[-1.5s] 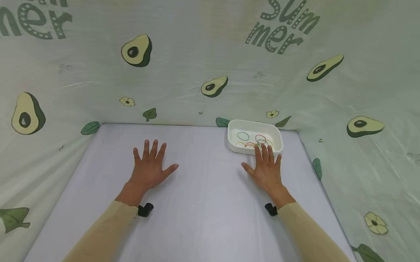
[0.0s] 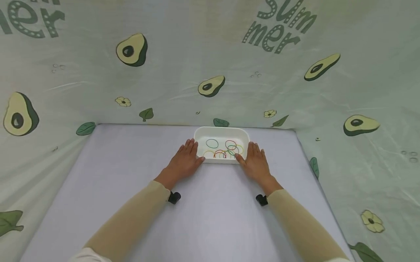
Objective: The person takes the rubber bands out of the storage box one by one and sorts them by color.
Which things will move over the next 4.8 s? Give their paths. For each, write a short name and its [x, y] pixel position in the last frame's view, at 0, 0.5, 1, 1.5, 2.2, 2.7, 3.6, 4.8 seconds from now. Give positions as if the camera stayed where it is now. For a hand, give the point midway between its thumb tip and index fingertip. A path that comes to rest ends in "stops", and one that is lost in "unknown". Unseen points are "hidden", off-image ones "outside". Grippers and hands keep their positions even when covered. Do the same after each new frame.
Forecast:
white plastic storage box: [222, 146] [199, 154] [189, 158] stops
yellow rubber band: [209, 154] [209, 154] [209, 154] [209, 154] [209, 154] [209, 154] [209, 154] [174, 165]
left hand: [199, 151] [174, 164] unknown
right hand: [246, 149] [224, 158] [214, 163] [214, 163] [216, 158] [189, 135] [170, 158] [174, 158]

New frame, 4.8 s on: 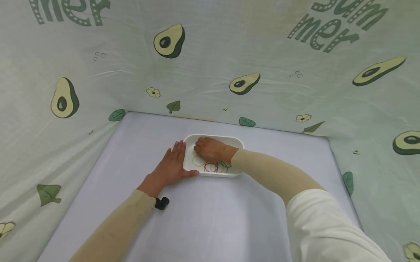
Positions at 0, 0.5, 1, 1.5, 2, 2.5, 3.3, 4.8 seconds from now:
yellow rubber band: [199, 161] [198, 160] [197, 159] [198, 157] [202, 148] [231, 135] [257, 146] [256, 149]
right hand: [199, 153] [193, 158] [196, 155] [199, 149] [206, 138] [237, 126] [262, 140] [260, 133]

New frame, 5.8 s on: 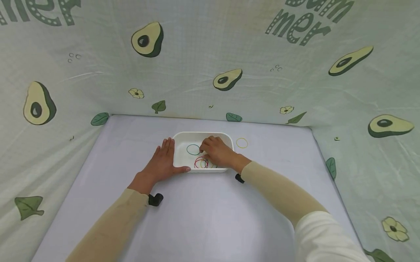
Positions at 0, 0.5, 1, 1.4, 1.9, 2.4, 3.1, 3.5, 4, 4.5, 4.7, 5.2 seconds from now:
yellow rubber band: [207, 162] [206, 163] [205, 164] [204, 163] [203, 161] [200, 151] [211, 146] [226, 139] [249, 135] [258, 141] stops
right hand: [202, 156] [201, 161] [201, 161] [202, 156] [203, 152] [205, 146] [214, 139] [230, 133] [255, 131] [263, 136] [262, 137] [259, 134]

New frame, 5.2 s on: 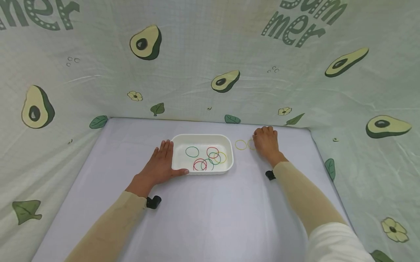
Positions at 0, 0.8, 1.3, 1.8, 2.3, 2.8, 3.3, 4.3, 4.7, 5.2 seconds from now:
yellow rubber band: [220, 157] [220, 157] [220, 157] hidden hidden hidden [202, 156] [201, 158] [200, 158] [196, 154]
right hand: [257, 135] [213, 150] [215, 149] [213, 156] [211, 155] [202, 151] [198, 149] [197, 156] [197, 153] [198, 150]

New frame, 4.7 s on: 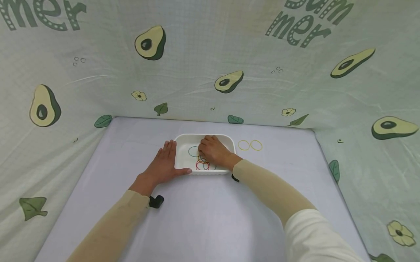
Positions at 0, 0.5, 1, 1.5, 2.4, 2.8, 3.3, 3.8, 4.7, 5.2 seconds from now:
yellow rubber band: [203, 157] [199, 153] [201, 145] [216, 140] [270, 139] [270, 145] stops
right hand: [201, 153] [201, 149] [205, 144] [220, 135] [276, 137] [279, 142] [279, 143] [270, 135] [214, 136] [202, 146]

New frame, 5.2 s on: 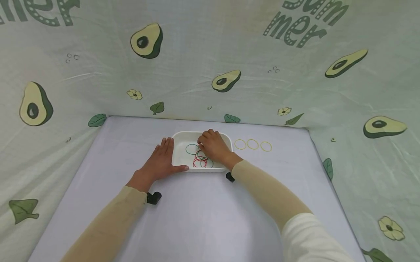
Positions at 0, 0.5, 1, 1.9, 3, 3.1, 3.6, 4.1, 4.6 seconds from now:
red rubber band: [203, 155] [203, 155] [202, 154] [201, 154] [203, 149] [204, 148] [230, 141] [246, 150] [242, 158]
right hand: [199, 145] [199, 148] [199, 151] [200, 149] [208, 144] [211, 143] [238, 136] [255, 147] [250, 155]

